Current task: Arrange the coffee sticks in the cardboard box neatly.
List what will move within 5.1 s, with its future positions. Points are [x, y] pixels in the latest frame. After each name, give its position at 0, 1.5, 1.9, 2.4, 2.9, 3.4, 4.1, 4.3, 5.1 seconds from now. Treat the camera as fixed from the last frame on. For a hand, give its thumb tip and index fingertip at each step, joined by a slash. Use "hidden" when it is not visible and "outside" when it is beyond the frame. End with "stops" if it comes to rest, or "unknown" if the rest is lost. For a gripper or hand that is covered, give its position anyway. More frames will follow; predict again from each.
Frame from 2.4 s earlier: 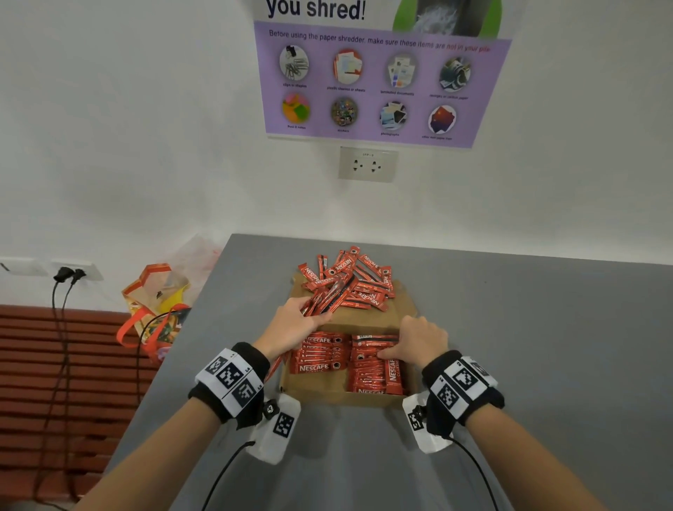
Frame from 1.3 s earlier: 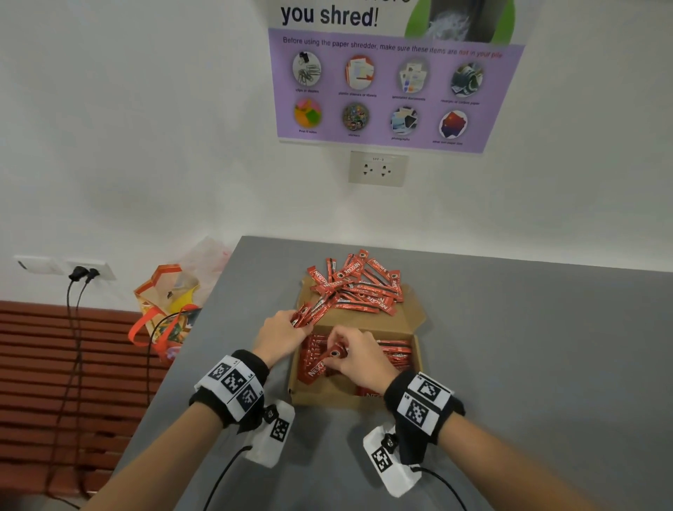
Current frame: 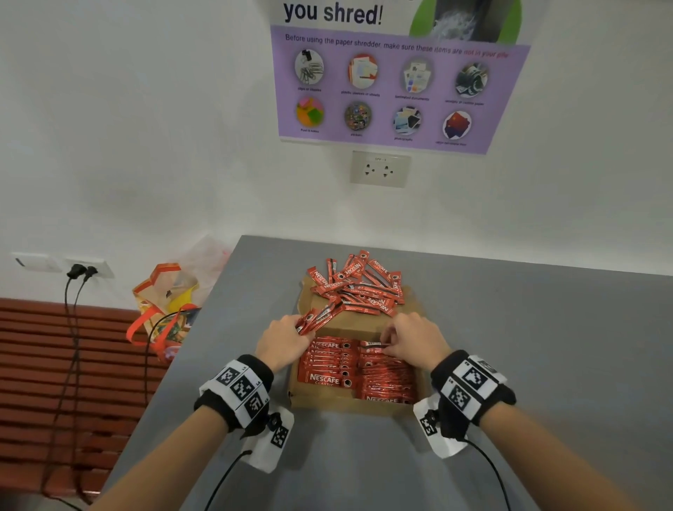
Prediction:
bunch of red coffee sticks: [318, 318] [320, 328] [320, 328] [321, 328] [321, 329] [320, 300] [308, 311] [296, 308] [299, 312]
red Nescafe coffee stick: hidden hidden hidden hidden hidden hidden [338, 329] [335, 345] [332, 335]
left hand: [319, 327]/[315, 331] [315, 336]/[312, 341] [314, 338]/[310, 343] [314, 338]/[311, 343] [314, 336]/[309, 345] [325, 310]/[320, 313] [321, 322]/[316, 331] [310, 315]/[310, 320] [323, 320]/[321, 323]
right hand: [380, 347]/[381, 341] [384, 337]/[387, 331] [390, 327]/[387, 323] [374, 324]/[373, 321] [372, 319]/[372, 319] [364, 283]/[351, 289] [349, 335]/[350, 327] [350, 351]/[352, 347] [335, 339]/[336, 336]

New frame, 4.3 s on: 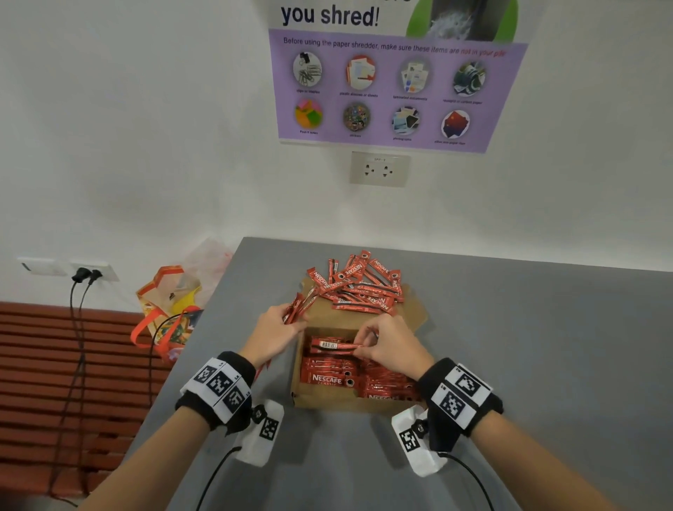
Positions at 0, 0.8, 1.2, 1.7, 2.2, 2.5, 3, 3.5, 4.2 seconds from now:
bunch of red coffee sticks: [297, 309] [300, 312] [307, 316] [311, 323] [311, 323] [311, 323] [308, 323] [312, 288] [304, 304]
red Nescafe coffee stick: [335, 345] [332, 335] [325, 378] stops
red Nescafe coffee stick: hidden hidden hidden hidden hidden hidden hidden [353, 327] [334, 365]
left hand: [311, 315]/[311, 320] [324, 320]/[322, 323] [307, 334]/[301, 324] [308, 341]/[301, 335] [309, 340]/[302, 332] [309, 341]/[302, 331] [309, 341]/[303, 332] [327, 297]/[322, 307] [318, 316]/[322, 316]
right hand: [352, 350]/[354, 347] [336, 339]/[337, 336] [334, 374]/[335, 375] [334, 379]/[337, 367] [339, 385]/[339, 370] [337, 384]/[340, 371] [323, 395]/[339, 372] [354, 284]/[338, 296] [340, 329]/[341, 327]

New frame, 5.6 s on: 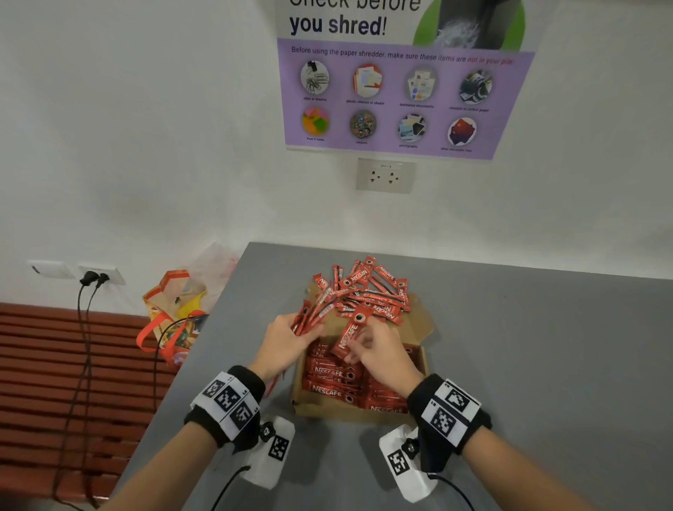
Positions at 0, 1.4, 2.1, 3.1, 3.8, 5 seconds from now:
bunch of red coffee sticks: [310, 315] [325, 344] [320, 333] [311, 320] [310, 335] [312, 334]
red Nescafe coffee stick: [350, 333] [319, 391] hidden hidden hidden hidden
red Nescafe coffee stick: hidden hidden hidden [328, 373] [321, 377] [314, 398]
left hand: [327, 324]/[327, 330] [312, 347]/[305, 360] [306, 336]/[296, 351] [311, 328]/[311, 331] [304, 347]/[297, 355] [301, 346]/[296, 353]
right hand: [346, 340]/[349, 333] [336, 389]/[332, 386] [331, 359]/[345, 356] [328, 371]/[329, 366] [321, 377]/[314, 361] [327, 389]/[330, 391]

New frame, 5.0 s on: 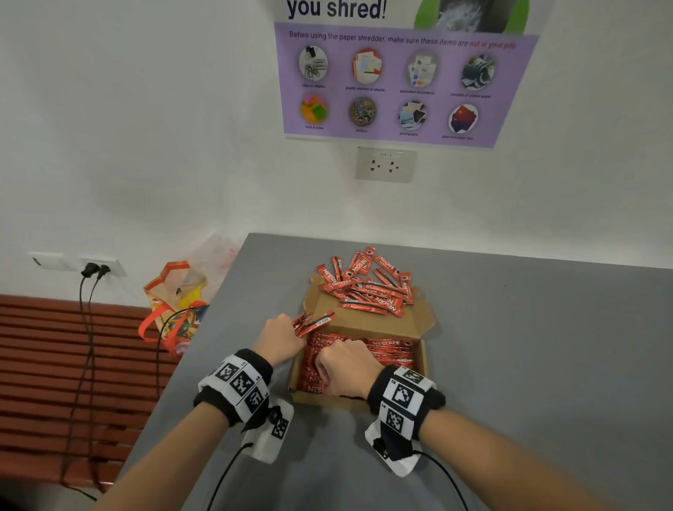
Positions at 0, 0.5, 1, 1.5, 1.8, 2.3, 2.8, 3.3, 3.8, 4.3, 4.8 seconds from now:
bunch of red coffee sticks: [312, 323] [312, 323] [319, 313] [306, 310] [306, 310] [309, 305] [309, 317] [309, 323] [306, 316] [317, 325] [305, 303]
red Nescafe coffee stick: hidden hidden hidden [342, 320] [344, 321] [334, 331] [325, 386] hidden hidden hidden hidden
left hand: [301, 335]/[296, 342] [302, 337]/[296, 343] [318, 320]/[315, 331] [326, 305]/[330, 314] [333, 320]/[334, 312] [338, 320]/[334, 317] [316, 338]/[310, 306] [308, 337]/[307, 299] [310, 328]/[310, 312] [336, 332]/[334, 330] [324, 308]/[322, 301]
right hand: [328, 377]/[330, 379] [322, 381]/[331, 379] [337, 307]/[345, 284] [355, 319]/[343, 308] [357, 331]/[345, 300] [327, 337]/[334, 320] [335, 381]/[335, 377] [328, 387]/[333, 380] [314, 359]/[331, 362] [343, 315]/[340, 296] [359, 322]/[361, 313]

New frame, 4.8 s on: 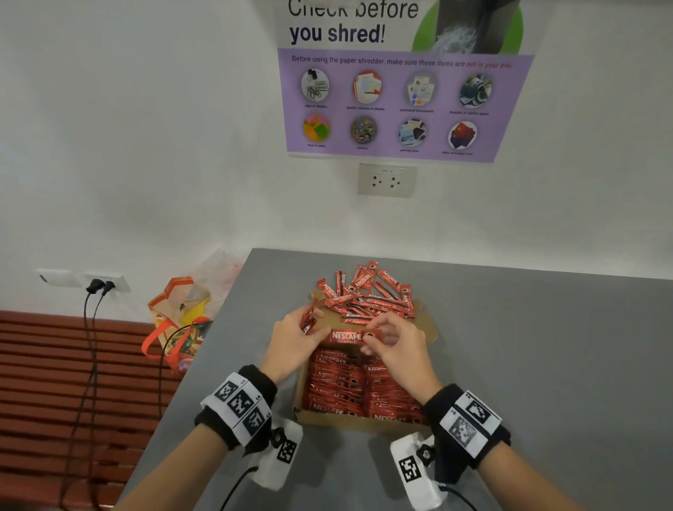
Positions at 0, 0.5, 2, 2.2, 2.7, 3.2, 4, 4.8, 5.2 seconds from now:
bunch of red coffee sticks: [308, 319] [310, 337] [299, 304] [299, 303] [313, 327] [302, 323] [308, 333] [305, 345] [309, 352]
red Nescafe coffee stick: [349, 336] [333, 408] hidden hidden hidden hidden hidden hidden hidden
red Nescafe coffee stick: hidden hidden [315, 359] [316, 354] [354, 342] [338, 342] [353, 347] [324, 409] hidden
left hand: [327, 325]/[325, 317] [314, 351]/[313, 317] [313, 292]/[314, 309] [314, 293]/[317, 307] [347, 332]/[346, 333] [334, 328]/[328, 312] [341, 349]/[339, 346] [312, 357]/[312, 335] [310, 359]/[318, 348]
right hand: [363, 338]/[365, 330] [344, 407]/[337, 402] [312, 381]/[322, 368] [310, 374]/[317, 355] [361, 331]/[362, 334] [352, 347]/[342, 349] [340, 357]/[351, 337] [335, 401]/[330, 400] [343, 406]/[340, 409]

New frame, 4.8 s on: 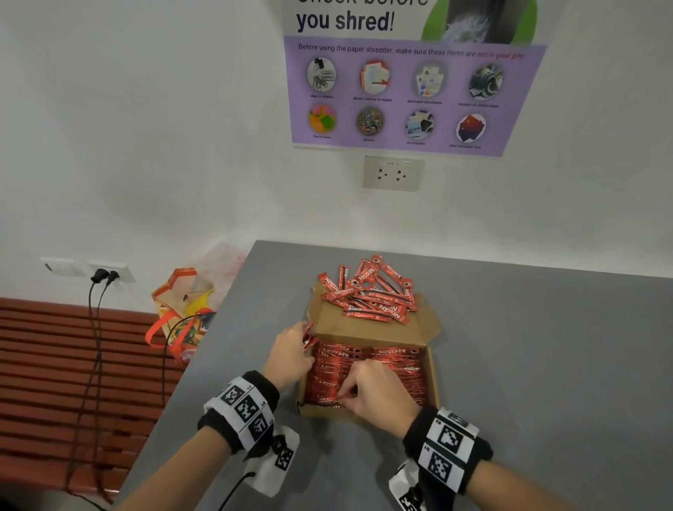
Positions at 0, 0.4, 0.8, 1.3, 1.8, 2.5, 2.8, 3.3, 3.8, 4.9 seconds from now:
bunch of red coffee sticks: [308, 337] [312, 345] [313, 344] [313, 343] [312, 343] [326, 343] hidden hidden hidden hidden
red Nescafe coffee stick: hidden hidden hidden hidden hidden hidden [347, 325] [342, 357] hidden hidden
red Nescafe coffee stick: hidden hidden hidden hidden hidden hidden hidden [322, 327] [353, 322] [344, 338]
left hand: [315, 350]/[314, 328] [312, 352]/[321, 341] [313, 352]/[321, 342] [310, 352]/[319, 347] [313, 353]/[319, 348] [340, 348]/[339, 353] [321, 312]/[325, 315] [338, 329]/[339, 331] [334, 352]/[337, 345] [323, 338]/[327, 347]
right hand: [337, 393]/[332, 392] [345, 399]/[342, 402] [345, 395]/[338, 404] [340, 398]/[333, 404] [341, 395]/[330, 402] [340, 331]/[339, 329] [364, 321]/[364, 325] [348, 341]/[345, 339] [364, 321]/[363, 317] [361, 335]/[360, 337]

